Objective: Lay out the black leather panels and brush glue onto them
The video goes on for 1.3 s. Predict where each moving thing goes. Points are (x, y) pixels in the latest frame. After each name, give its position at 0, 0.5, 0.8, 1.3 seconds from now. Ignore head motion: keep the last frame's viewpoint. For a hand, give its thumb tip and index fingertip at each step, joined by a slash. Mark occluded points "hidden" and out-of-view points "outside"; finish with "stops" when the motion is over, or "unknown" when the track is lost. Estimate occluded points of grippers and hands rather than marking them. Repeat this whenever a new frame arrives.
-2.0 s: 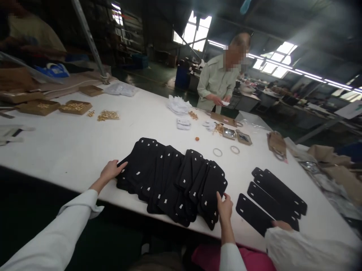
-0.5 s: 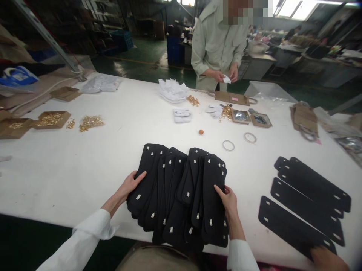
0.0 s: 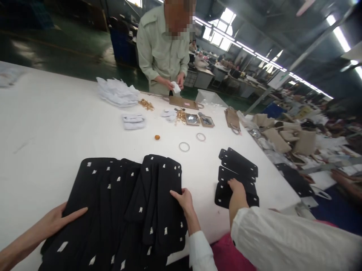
large stack of black leather panels: (124, 215) (129, 213) (135, 212) (128, 218)
right hand: (171, 191)/(176, 190) (166, 193)/(172, 190) (163, 191)/(168, 190) (151, 197)/(154, 188)

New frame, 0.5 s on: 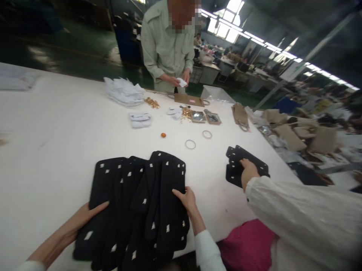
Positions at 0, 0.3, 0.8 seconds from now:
right hand: (172, 192)/(177, 189) (168, 190)/(173, 189) (157, 196)/(160, 186)

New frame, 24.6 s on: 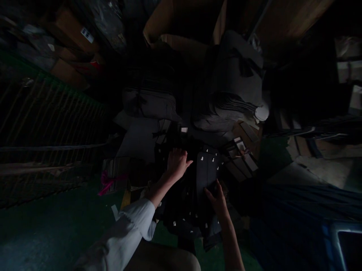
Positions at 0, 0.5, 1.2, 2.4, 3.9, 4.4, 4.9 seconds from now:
large stack of black leather panels: (191, 188) (192, 189) (196, 189) (214, 205) hidden hidden hidden
right hand: (206, 190)/(216, 180) (207, 188)/(216, 179) (211, 186)/(217, 178) outside/(195, 237) unknown

